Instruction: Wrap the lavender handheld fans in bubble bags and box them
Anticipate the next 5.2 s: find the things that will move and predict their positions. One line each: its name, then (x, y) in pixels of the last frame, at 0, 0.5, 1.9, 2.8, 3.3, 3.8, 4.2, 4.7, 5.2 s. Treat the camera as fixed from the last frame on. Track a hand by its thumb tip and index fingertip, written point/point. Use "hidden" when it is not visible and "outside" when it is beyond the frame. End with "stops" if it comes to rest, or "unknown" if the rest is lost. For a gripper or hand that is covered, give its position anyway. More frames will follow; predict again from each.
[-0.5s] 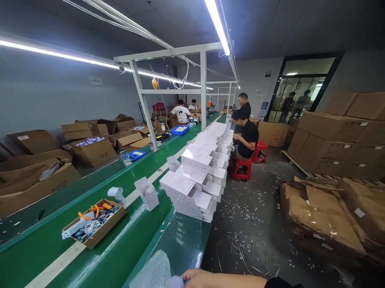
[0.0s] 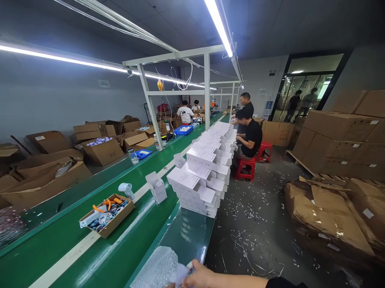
lavender handheld fan: (182, 273) hidden (137, 277) (154, 256) (140, 218) (132, 213) (132, 213) hidden hidden
clear bubble bag: hidden hidden (134, 280) (154, 254) (141, 217) (131, 212) hidden hidden hidden
small white product box: hidden hidden hidden (166, 255) (146, 217) (153, 196) stops

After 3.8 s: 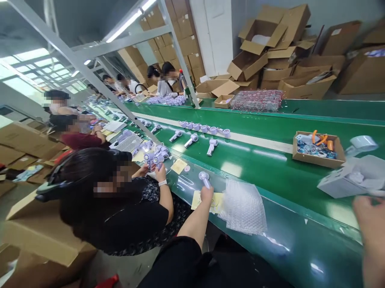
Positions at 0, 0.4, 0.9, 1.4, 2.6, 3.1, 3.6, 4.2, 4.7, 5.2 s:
lavender handheld fan: (205, 181) (266, 216) outside outside hidden outside outside (293, 234) (299, 216) (325, 237)
clear bubble bag: (245, 206) (245, 206) (248, 207) (276, 238) (315, 283) outside outside (302, 241) (294, 209) (328, 238)
small white product box: hidden hidden hidden hidden hidden hidden hidden hidden (295, 223) (310, 226)
left hand: (212, 185)/(210, 187) (259, 220)/(259, 227) (249, 223)/(251, 227) (274, 230)/(273, 232) (312, 283)/(310, 275) (326, 284)/(311, 261) outside/(340, 269) (292, 226)/(284, 208) (284, 194)/(278, 188) (308, 229)/(324, 225)
right hand: (347, 196)/(358, 188) (265, 209)/(262, 210) (304, 279)/(304, 274) (293, 269)/(290, 257) unknown

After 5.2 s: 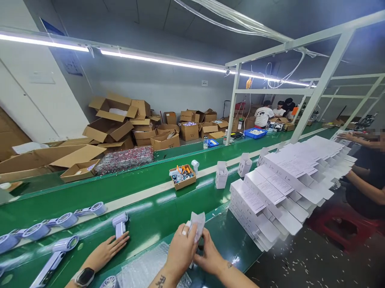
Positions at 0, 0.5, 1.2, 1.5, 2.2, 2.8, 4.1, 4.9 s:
lavender handheld fan: (194, 232) (193, 213) hidden hidden hidden (201, 181) hidden hidden
lavender handheld fan: hidden outside outside outside (167, 260) (192, 268) (195, 276) (196, 251)
clear bubble bag: (194, 230) (195, 217) hidden hidden hidden hidden hidden hidden
clear bubble bag: hidden hidden (158, 278) (158, 278) (158, 278) (166, 271) (179, 263) (194, 265)
small white product box: (196, 233) (196, 223) (205, 190) (207, 180) stops
left hand: (193, 237)/(197, 224) (186, 241)/(187, 231) (160, 275)/(164, 283) outside outside/(186, 281) outside (194, 266)/(196, 263) (195, 261)/(192, 251)
right hand: (194, 258)/(194, 230) (196, 225)/(198, 208) unknown

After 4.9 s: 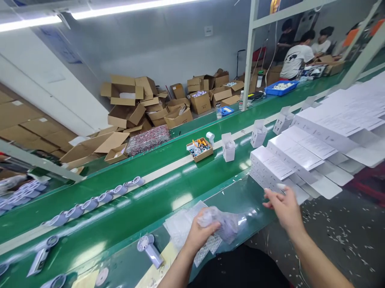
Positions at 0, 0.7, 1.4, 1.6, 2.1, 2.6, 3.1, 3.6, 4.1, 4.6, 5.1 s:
lavender handheld fan: (218, 223) (201, 209) (224, 191) (221, 194) (208, 158) hidden hidden hidden hidden hidden hidden
lavender handheld fan: (150, 250) (150, 250) (150, 250) (150, 250) (150, 250) (162, 235) (232, 205) (231, 229) (233, 223) (245, 235) (232, 211)
clear bubble bag: (220, 224) (199, 205) (224, 190) (221, 194) (209, 158) hidden hidden hidden hidden hidden hidden
clear bubble bag: hidden hidden hidden hidden (209, 224) (209, 224) (209, 223) (209, 215) (206, 205) (230, 224) (231, 210)
small white product box: hidden (240, 184) (226, 192) (224, 196) (212, 161) (218, 156) stops
left hand: (220, 221)/(216, 213) (189, 198)/(192, 198) (227, 197)/(222, 187) (232, 205)/(227, 193) (170, 225)/(172, 225) (167, 232)/(173, 237) (217, 249)/(218, 249) (210, 219)/(211, 223) (222, 224)/(227, 223) (232, 233)/(230, 237) (228, 228)/(223, 191)
right hand: (262, 191)/(269, 186) (244, 200)/(242, 196) (226, 204)/(225, 190) (226, 207)/(225, 190) (210, 165)/(210, 155) (207, 186)/(209, 184) (228, 202)/(229, 201) (225, 225)/(221, 219) (224, 215)/(225, 207) (242, 226)/(248, 227) (241, 204)/(243, 210)

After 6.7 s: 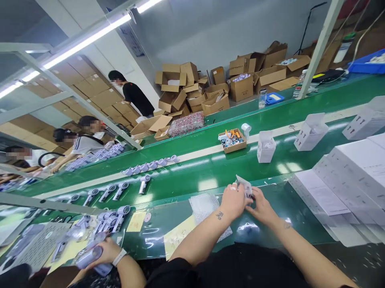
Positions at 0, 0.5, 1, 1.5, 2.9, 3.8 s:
lavender handheld fan: (245, 190) (239, 180) (230, 157) (230, 157) hidden hidden
lavender handheld fan: hidden (171, 208) (170, 211) (174, 210) (238, 242) (251, 240)
clear bubble bag: (245, 189) (240, 181) (231, 155) hidden hidden hidden
clear bubble bag: hidden (208, 217) (208, 217) (208, 217) (223, 205) (241, 213)
small white product box: (245, 191) (239, 179) (231, 158) stops
left hand: (252, 199)/(243, 184) (250, 212)/(243, 197) (175, 220)/(167, 217) (187, 222)/(184, 212) (228, 223)/(227, 219) (243, 226)/(245, 225)
right hand: (246, 205)/(248, 192) (243, 186)/(242, 175) (235, 161)/(233, 154) (199, 210)/(203, 210) (235, 230)/(237, 221) (250, 222)/(255, 225)

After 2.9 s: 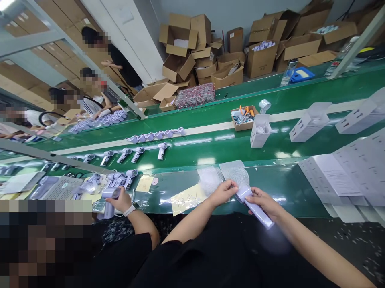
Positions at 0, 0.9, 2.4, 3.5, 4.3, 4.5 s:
lavender handheld fan: (255, 206) (263, 206) (267, 196) (256, 180) (249, 138) (248, 132)
clear bubble bag: (235, 176) (251, 185) (263, 191) (256, 178) (246, 137) (245, 131)
clear bubble bag: (210, 179) (210, 179) (210, 179) (210, 179) (216, 184) (215, 182)
small white product box: hidden hidden (342, 183) (255, 180) (249, 140) (248, 134)
left hand: (239, 191)/(237, 188) (251, 195)/(254, 195) (264, 182)/(257, 175) (262, 194)/(256, 181) (216, 202)/(218, 200) (221, 195)/(220, 193)
right hand: (246, 197)/(246, 191) (259, 193)/(262, 196) (332, 194)/(345, 201) (253, 195)/(255, 186) unknown

